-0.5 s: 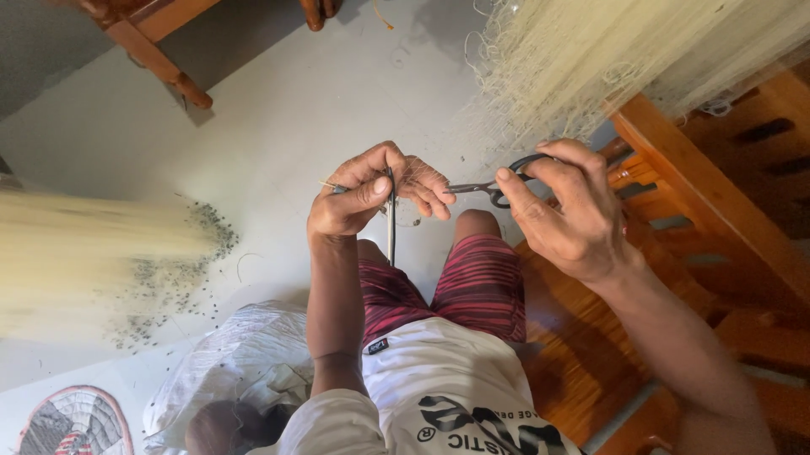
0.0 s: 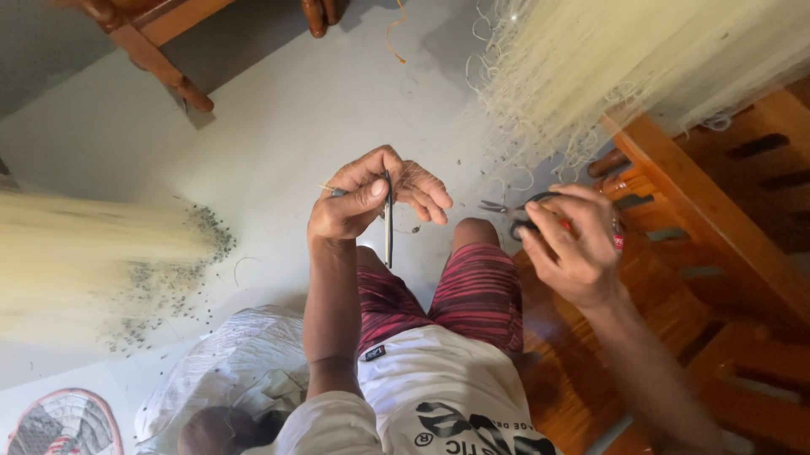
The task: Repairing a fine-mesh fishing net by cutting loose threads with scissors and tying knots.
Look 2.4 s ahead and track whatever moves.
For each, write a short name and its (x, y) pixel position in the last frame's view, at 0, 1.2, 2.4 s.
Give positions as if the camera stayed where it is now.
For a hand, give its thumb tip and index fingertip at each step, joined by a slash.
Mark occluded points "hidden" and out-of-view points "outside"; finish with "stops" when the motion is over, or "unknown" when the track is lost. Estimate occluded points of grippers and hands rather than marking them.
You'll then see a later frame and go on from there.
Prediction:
thin dark netting needle: (389, 219) (392, 232) (373, 224)
left hand: (384, 187)/(397, 196) (375, 209)/(389, 207) (352, 200)/(369, 199)
right hand: (525, 223)/(527, 204) (502, 232)/(519, 212) (524, 212)/(536, 191)

